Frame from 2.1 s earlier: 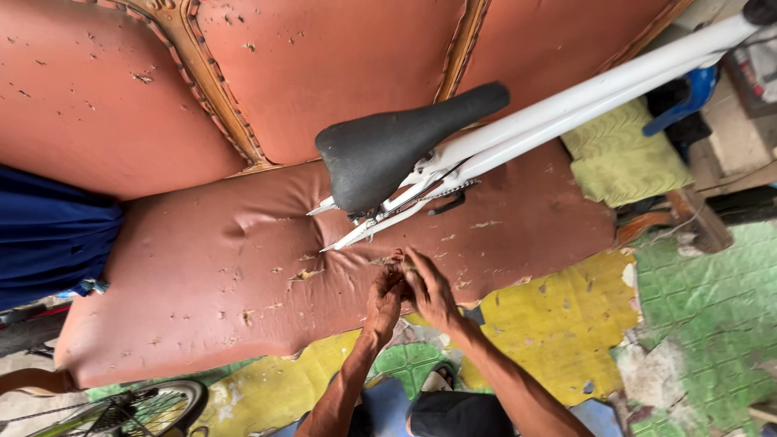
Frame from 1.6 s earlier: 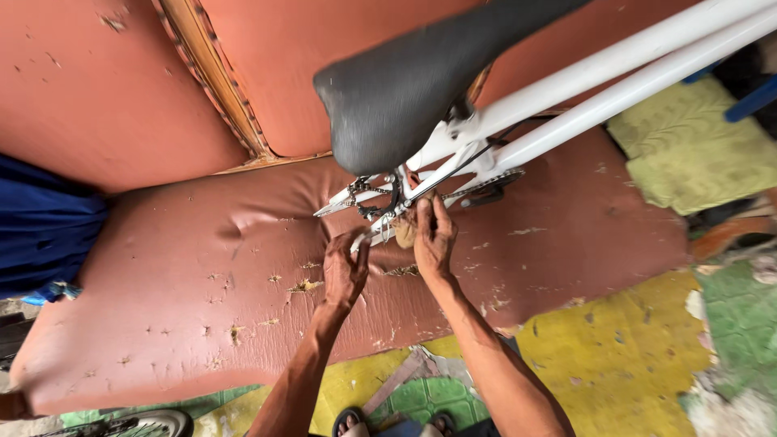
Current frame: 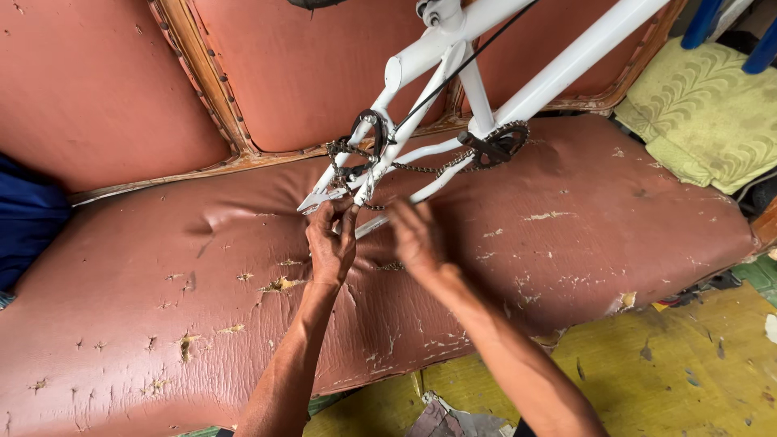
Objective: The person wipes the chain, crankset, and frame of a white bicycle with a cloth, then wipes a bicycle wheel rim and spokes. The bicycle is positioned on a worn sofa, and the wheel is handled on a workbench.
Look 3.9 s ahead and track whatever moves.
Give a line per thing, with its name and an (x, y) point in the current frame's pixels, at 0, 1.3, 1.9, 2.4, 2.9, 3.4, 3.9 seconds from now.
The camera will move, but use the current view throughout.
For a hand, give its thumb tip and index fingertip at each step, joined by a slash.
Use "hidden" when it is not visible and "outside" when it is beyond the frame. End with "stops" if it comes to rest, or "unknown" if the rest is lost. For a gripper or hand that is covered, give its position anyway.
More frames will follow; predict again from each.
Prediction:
small brown rag: (398, 216) (349, 240) (401, 198) (415, 121) (390, 181) (387, 183) (432, 189)
left hand: (354, 205)/(352, 204) (319, 244)/(319, 238) (328, 246)/(323, 239) (321, 245)/(320, 236) stops
right hand: (432, 226)/(393, 206) (358, 248)/(328, 232) (417, 185)/(427, 171) (440, 95)/(448, 74) (398, 156)/(400, 139) (392, 165)/(389, 150) (428, 190)/(434, 166)

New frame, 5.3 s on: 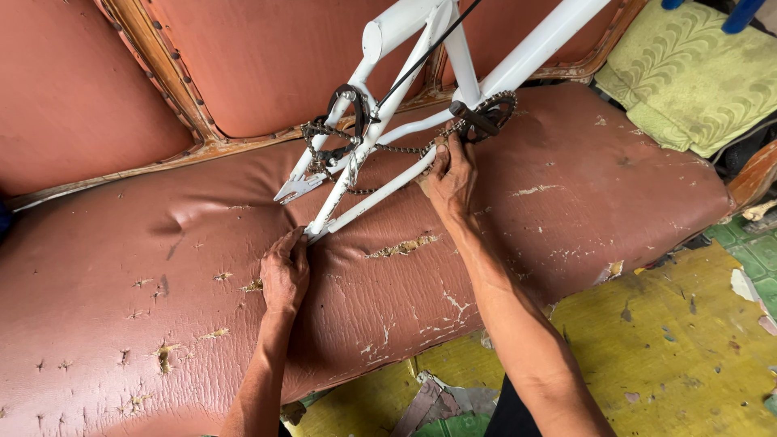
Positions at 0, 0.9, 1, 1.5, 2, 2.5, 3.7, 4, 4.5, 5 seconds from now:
small brown rag: (435, 164) (337, 227) (341, 230) (330, 234) (326, 249) (328, 236) (365, 202) (364, 201) (365, 194) (364, 194)
left hand: (302, 237)/(301, 228) (303, 237)/(302, 227) (303, 237)/(303, 226) (302, 238)/(303, 228) (305, 231)/(304, 227) (314, 236)/(304, 227) (318, 233)/(302, 227) (338, 197)/(325, 190) (339, 188)/(337, 181) (337, 190)/(334, 182)
right hand: (442, 149)/(448, 125) (335, 236)/(338, 232) (331, 244)/(330, 251) (332, 244)/(324, 227) (327, 254)/(319, 246) (323, 222)/(327, 225) (387, 214)/(365, 188) (382, 231)/(366, 194) (372, 223)/(366, 193) (373, 224)/(365, 193)

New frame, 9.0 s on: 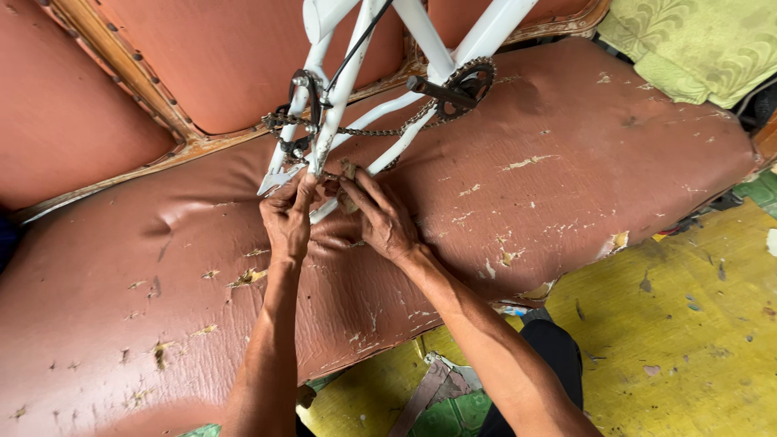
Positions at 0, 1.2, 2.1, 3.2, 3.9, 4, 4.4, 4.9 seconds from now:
small brown rag: (346, 186) (318, 211) (341, 181) (326, 211) (330, 211) (344, 183) (425, 149) (394, 175)
left hand: (311, 177)/(311, 168) (281, 177)/(312, 201) (309, 184)/(320, 198) (288, 227)/(285, 213) stops
right hand: (365, 205)/(340, 177) (349, 182)/(326, 181) (364, 197)/(352, 179) (338, 235)/(328, 205) (360, 218)/(333, 200) (375, 202)/(348, 186) (433, 158)/(434, 148) (412, 189)/(405, 168)

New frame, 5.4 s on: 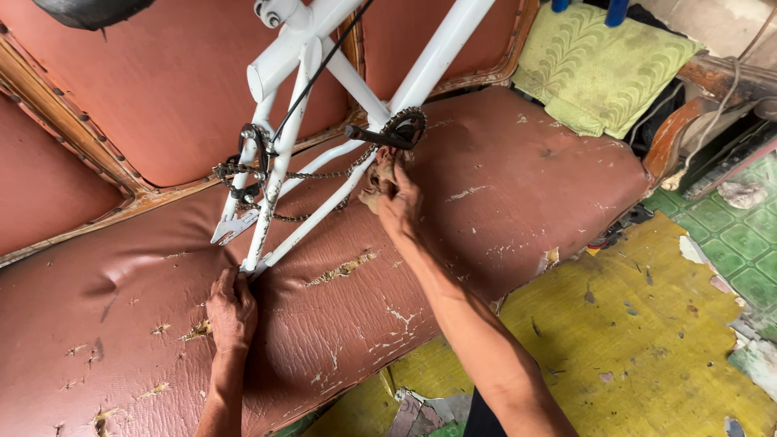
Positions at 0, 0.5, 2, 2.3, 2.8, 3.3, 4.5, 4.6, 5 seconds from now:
small brown rag: (379, 177) (409, 164) (414, 132) (384, 186) (383, 198) (415, 158) (365, 172) (366, 172) (412, 166)
left hand: (241, 271)/(240, 266) (240, 271)/(240, 265) (342, 215)/(341, 201) (334, 205)/(340, 197) (350, 145)/(348, 119) (385, 237)/(358, 208) (395, 255)/(377, 235) stops
right hand: (382, 170)/(379, 154) (411, 150)/(404, 151) (418, 150)/(417, 128) (397, 168)/(391, 167) (388, 188)/(383, 184) (418, 164)/(415, 153) (378, 161)/(371, 165) (377, 157)/(368, 163) (418, 168)/(421, 149)

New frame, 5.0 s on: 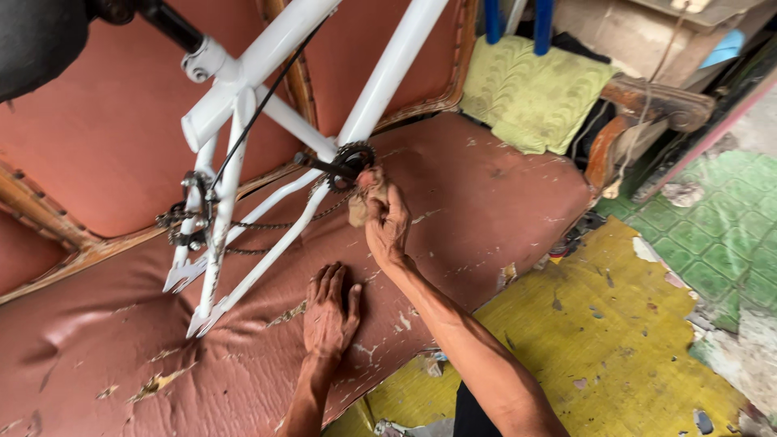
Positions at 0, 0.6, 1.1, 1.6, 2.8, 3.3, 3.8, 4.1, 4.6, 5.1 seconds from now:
small brown rag: (365, 197) (370, 212) (362, 231) (365, 272) (568, 158) (643, 32) (582, 3) outside outside (545, 39)
left hand: (355, 285)/(338, 265) (357, 284)/(338, 263) (368, 283)/(341, 256) (356, 274)/(342, 256) (534, 146)/(564, 175) outside/(609, 27) outside/(508, 13) outside/(475, 35) outside/(498, 0) outside/(494, 2)
right hand: (371, 198)/(372, 180) (377, 211)/(367, 196) (368, 243)/(373, 221) (375, 274)/(350, 266) (589, 133)/(587, 136) (630, 28)/(629, 35) outside outside outside (542, 32)/(532, 30)

